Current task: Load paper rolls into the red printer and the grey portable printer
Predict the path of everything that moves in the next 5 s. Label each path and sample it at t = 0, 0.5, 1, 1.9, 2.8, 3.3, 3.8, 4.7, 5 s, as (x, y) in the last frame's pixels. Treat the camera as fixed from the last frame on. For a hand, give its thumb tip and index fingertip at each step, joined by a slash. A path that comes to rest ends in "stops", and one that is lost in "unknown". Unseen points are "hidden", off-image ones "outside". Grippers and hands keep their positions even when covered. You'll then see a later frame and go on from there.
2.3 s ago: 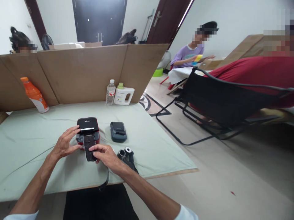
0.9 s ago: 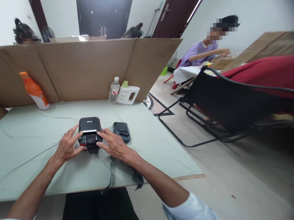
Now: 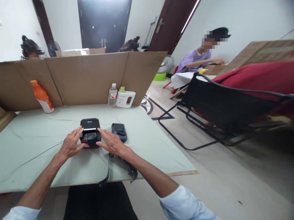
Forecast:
red and black printer: (90, 132) (90, 132) (90, 133) (53, 137) stops
grey portable printer: (119, 132) (119, 132) (119, 132) (119, 132) (119, 132) (119, 132) (119, 132) (103, 130) (94, 134)
left hand: (83, 142)/(85, 130) (84, 143)/(85, 131) (86, 145)/(82, 128) (53, 149)/(48, 135) unknown
right hand: (98, 143)/(97, 129) (97, 144)/(96, 131) (95, 145)/(94, 130) (57, 153)/(58, 137) unknown

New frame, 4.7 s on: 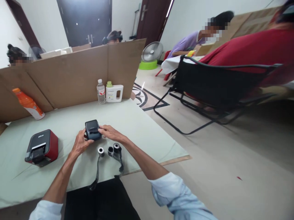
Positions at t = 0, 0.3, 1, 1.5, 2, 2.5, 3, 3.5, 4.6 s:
grey portable printer: (93, 130) (84, 136) stops
left hand: (93, 140)/(90, 130) (82, 146)/(78, 136) (83, 145)/(79, 135) (80, 141)/(79, 135) (81, 140)/(81, 135) (82, 141)/(80, 135) (82, 141)/(80, 135) (82, 141)/(81, 134) (77, 137)/(79, 136)
right hand: (97, 130)/(98, 134) (93, 133)/(92, 135) (98, 140)/(97, 142) (93, 135)/(91, 131) (91, 139)/(88, 131) (92, 140)/(88, 131) (92, 140)/(88, 131) (91, 140)/(88, 131) (91, 143)/(88, 129)

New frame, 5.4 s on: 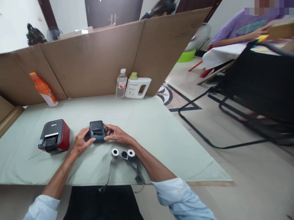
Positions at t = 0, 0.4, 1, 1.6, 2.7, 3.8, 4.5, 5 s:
left hand: (94, 138)/(92, 129) (94, 139)/(91, 130) (89, 132)/(90, 131) (88, 128)/(89, 128) (89, 128)/(90, 122) (92, 130)/(94, 120) (88, 122)/(90, 122) (92, 126)/(94, 127)
right hand: (104, 140)/(101, 124) (104, 140)/(100, 124) (104, 140)/(100, 124) (104, 140)/(101, 123) (104, 139)/(100, 124) (106, 134)/(104, 126) (101, 126)/(98, 125) (101, 124)/(99, 126)

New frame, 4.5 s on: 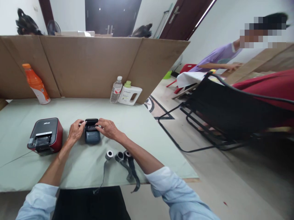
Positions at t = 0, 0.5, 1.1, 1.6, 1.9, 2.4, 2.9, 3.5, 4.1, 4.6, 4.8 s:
white paper roll with dark end: (92, 128) (93, 127) (92, 126) (110, 129) (121, 131) (129, 137) (130, 138) (131, 140) (129, 145) stops
left hand: (84, 122)/(85, 123) (87, 127)/(89, 128) (87, 126)/(91, 125) (92, 131)/(89, 125) (90, 125)/(88, 117) (94, 132)/(92, 123) (94, 135)/(97, 124) (125, 139)/(128, 138) (125, 146)/(134, 146) (105, 145)/(114, 143) (115, 154)/(121, 148)
right hand: (96, 127)/(94, 126) (97, 125)/(95, 127) (96, 125)/(92, 124) (111, 124)/(109, 127) (124, 127)/(121, 129) (132, 133)/(129, 136) (134, 135)/(131, 136) (142, 145)/(139, 146) (133, 162)/(131, 165) (134, 168)/(134, 169) (137, 162)/(137, 165)

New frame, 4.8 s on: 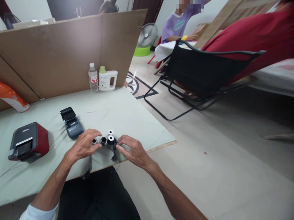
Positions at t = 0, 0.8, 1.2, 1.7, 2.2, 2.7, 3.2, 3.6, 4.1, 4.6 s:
grey portable printer: (73, 126) (73, 126) (73, 126) (73, 126) (73, 126) (73, 126) (71, 132) stops
thin black paper roll: (104, 141) (94, 134) (87, 136) (83, 133) (71, 127) (73, 125) (71, 126) (71, 127) hidden hidden
left hand: (98, 143)/(102, 137) (90, 137)/(93, 132) (84, 139)/(86, 134) (78, 138)/(83, 134) (66, 131)/(70, 126) (68, 128)/(71, 123) (63, 128)/(68, 126) (64, 125)/(60, 114) (71, 139)/(70, 127) (76, 141)/(69, 128)
right hand: (118, 145)/(118, 148) (107, 141)/(99, 134) (93, 136)/(90, 138) (87, 137)/(85, 128) (79, 129)/(73, 131) (80, 127)/(74, 127) (76, 130)/(74, 129) (75, 134)/(76, 133) (75, 136)/(77, 135) (80, 135)/(75, 125)

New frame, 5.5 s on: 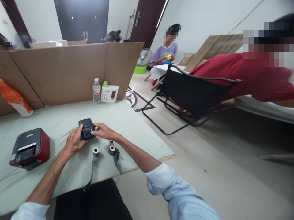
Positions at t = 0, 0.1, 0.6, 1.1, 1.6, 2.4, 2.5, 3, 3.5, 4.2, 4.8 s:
red and black printer: (30, 148) (30, 148) (30, 148) (30, 148) (30, 148) (27, 154) (27, 153) (62, 136) (77, 132) (78, 131) (79, 132)
grey portable printer: (87, 129) (96, 126) (107, 125) (108, 129) stops
left hand: (85, 141)/(83, 125) (92, 138)/(92, 123) (104, 136)/(102, 121) (97, 144)/(99, 136) (51, 148)/(52, 141) (26, 164)/(24, 154) (28, 164)/(24, 154) (65, 150)/(58, 135) (78, 147)/(72, 132) (75, 145)/(71, 131) (72, 145)/(72, 137)
right hand: (90, 133)/(88, 129) (99, 130)/(96, 126) (114, 127)/(112, 122) (115, 131)/(114, 129) (115, 132)/(114, 131) (36, 169)/(37, 152) (28, 171)/(30, 156) (68, 151)/(64, 141) (86, 141)/(80, 135) (89, 141)/(85, 127) (88, 142)/(84, 124)

